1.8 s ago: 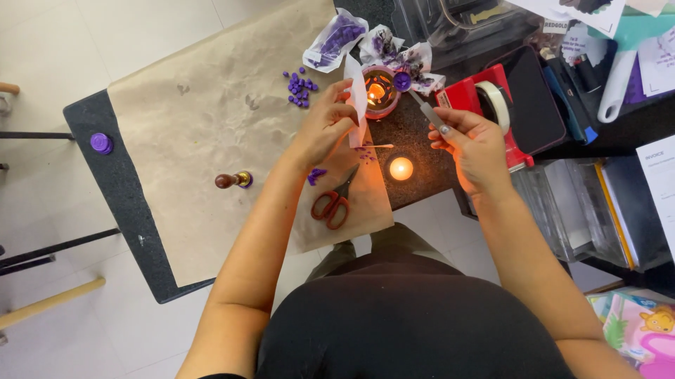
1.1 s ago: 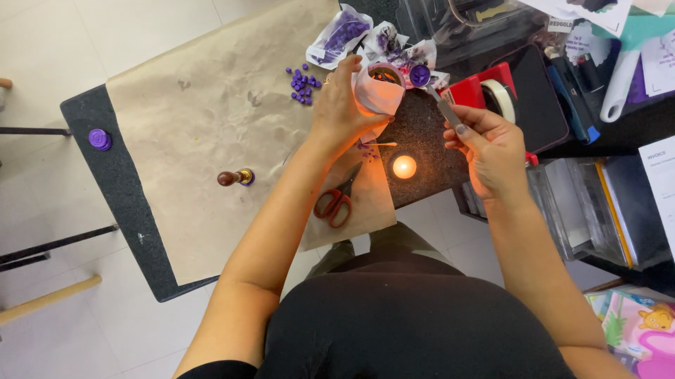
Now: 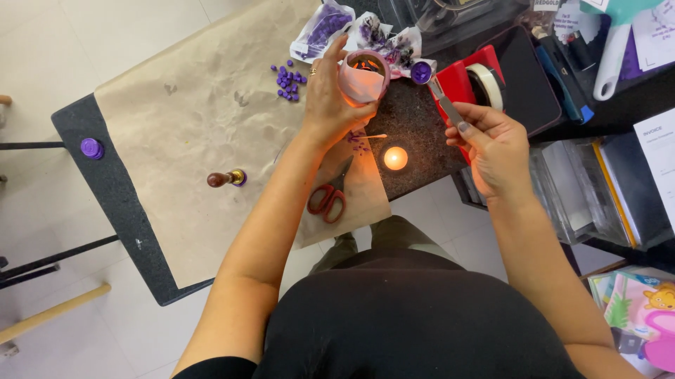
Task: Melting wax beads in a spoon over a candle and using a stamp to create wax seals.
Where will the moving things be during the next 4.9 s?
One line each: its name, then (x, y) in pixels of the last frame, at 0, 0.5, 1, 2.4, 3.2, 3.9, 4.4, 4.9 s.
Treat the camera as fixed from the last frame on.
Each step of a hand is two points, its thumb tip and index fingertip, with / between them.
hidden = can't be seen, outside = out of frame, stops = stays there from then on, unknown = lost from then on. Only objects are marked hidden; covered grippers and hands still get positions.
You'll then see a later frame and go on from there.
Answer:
pink wax melting stove: (365, 77) (363, 89) (393, 163) (404, 134) stops
metal wax melting spoon: (437, 92) (442, 94) (444, 101) (442, 102) (431, 125) (435, 132) (436, 131) (428, 137)
clean white tissue: (361, 85) (359, 100) (387, 173) (400, 141) (393, 151) (404, 140) (403, 140) (398, 147)
left hand: (375, 103)/(345, 38) (371, 119)/(342, 49) (405, 186)/(377, 133) (412, 156)/(389, 112) (410, 161)/(372, 118) (426, 147)/(375, 97) (424, 143)/(380, 99) (419, 155)/(381, 110)
right hand: (458, 124)/(453, 107) (465, 127)/(461, 108) (465, 135)/(464, 114) (466, 136)/(464, 115) (454, 155)/(451, 135) (455, 164)/(454, 143) (456, 162)/(455, 141) (449, 165)/(447, 146)

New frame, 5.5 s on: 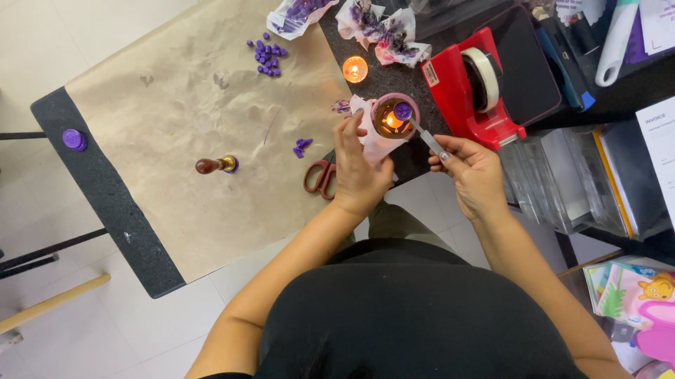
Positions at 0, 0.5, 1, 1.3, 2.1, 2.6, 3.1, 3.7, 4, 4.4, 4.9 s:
clean white tissue: (374, 140) (351, 136) (346, 140) (337, 144) hidden hidden (600, 59) (447, 39) (361, 27) (376, 66) (362, 76)
left hand: (380, 156)/(361, 113) (349, 153)/(327, 118) (350, 156)/(332, 123) (339, 159)/(325, 135) (332, 201)/(361, 214) unknown
right hand: (442, 156)/(438, 136) (434, 160)/(430, 141) (434, 155)/(427, 141) (463, 165)/(458, 155) unknown

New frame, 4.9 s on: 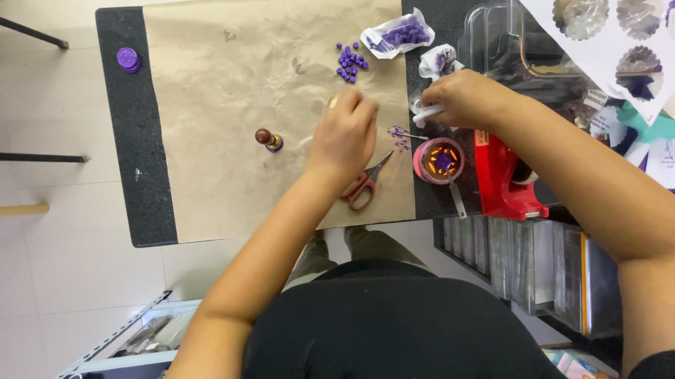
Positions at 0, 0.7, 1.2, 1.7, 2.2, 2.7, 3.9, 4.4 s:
clean white tissue: (425, 112) (424, 101) (420, 84) (417, 65) (418, 48) (424, 33) (415, 230) (413, 201)
tealight candle: (417, 105) (418, 94) (413, 76) (411, 57) (414, 38) hidden (437, 31) hidden
plastic bag of purple wax beads: (397, 35) (396, 30) (387, 27) (385, 26) (383, 26) (382, 26) (363, 41) (363, 41)
left hand: (367, 118)/(371, 114) (373, 63)/(378, 45) (377, 60)/(368, 34) (378, 58)/(367, 33) (377, 60)/(366, 36) (376, 61)/(365, 38) (390, 92)/(386, 76) (374, 164)/(368, 156)
right hand: (433, 117)/(423, 106) (425, 107)/(434, 98) (425, 90)/(430, 82) (421, 70)/(432, 64) (416, 53)/(429, 49) (422, 36)/(435, 29) (419, 229)/(430, 199) (418, 197)/(440, 171)

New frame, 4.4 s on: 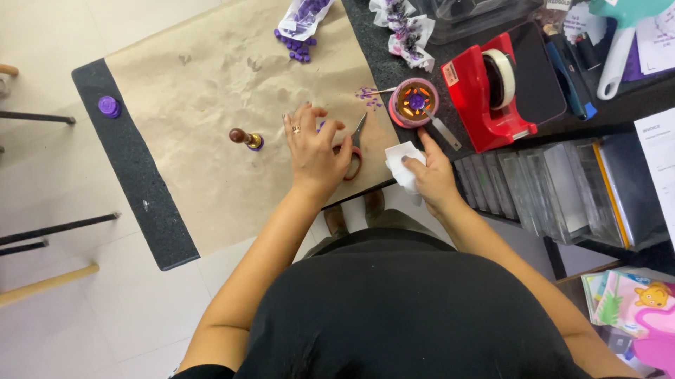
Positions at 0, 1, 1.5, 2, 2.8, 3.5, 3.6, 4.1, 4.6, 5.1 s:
pink wax melting stove: (413, 103) (414, 97) (410, 92) (397, 77) stops
metal wax melting spoon: (436, 122) (436, 122) (436, 122) (436, 122) (436, 122) (436, 122) (436, 122) (436, 122) (422, 106) (410, 92)
clean white tissue: (404, 165) (413, 162) (412, 155) (408, 141) (409, 138) (423, 143) stops
cotton swab: (380, 92) (380, 92) (380, 92) (380, 92) (380, 92) (369, 108) (367, 109) hidden hidden hidden
left hand: (349, 138)/(340, 132) (379, 210)/(381, 170) (375, 217)/(379, 179) (375, 210)/(382, 175) (380, 194)/(373, 164) (372, 146)/(371, 120) (373, 146)/(371, 121) (375, 149)/(371, 122) (375, 142)/(373, 118) (410, 127)/(401, 114)
right hand: (405, 159)/(421, 128) (411, 153)/(424, 122) (407, 148)/(423, 115) (397, 136)/(409, 101) (403, 149)/(395, 139) (390, 107)/(389, 112) (389, 107)/(388, 111) (372, 114)/(379, 113) (402, 76)/(407, 76) (439, 97)/(431, 110)

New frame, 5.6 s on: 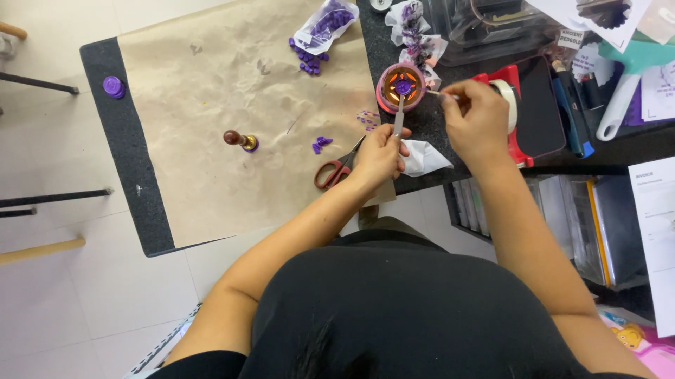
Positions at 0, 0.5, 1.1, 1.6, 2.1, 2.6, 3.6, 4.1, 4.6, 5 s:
cotton swab: (439, 94) (416, 83) (412, 82) (412, 83) (410, 87) (410, 84) (405, 85) (415, 81) (411, 86) (415, 91)
right hand: (443, 95)/(442, 95) (420, 83)/(419, 83) (425, 84)/(422, 81) (420, 85)/(419, 84) (421, 87)/(418, 86) (418, 87)/(417, 87) (417, 87)/(415, 86) (425, 81)/(425, 81) (421, 88)/(429, 92) (428, 96)/(426, 93)

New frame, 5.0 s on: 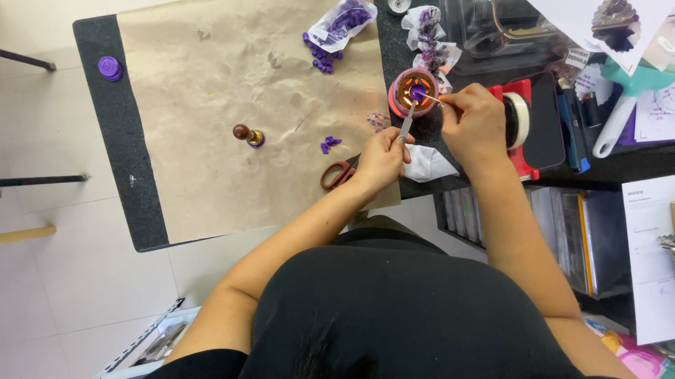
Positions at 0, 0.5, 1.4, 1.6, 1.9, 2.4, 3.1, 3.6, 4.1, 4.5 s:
right hand: (442, 104)/(441, 100) (441, 107)/(438, 104) (437, 92)/(435, 90) (440, 89)/(439, 90) (440, 91)/(437, 89) (446, 89)/(442, 87) (446, 91)/(443, 90) (436, 92)/(437, 92) (441, 91)/(443, 93) (446, 88)/(447, 90)

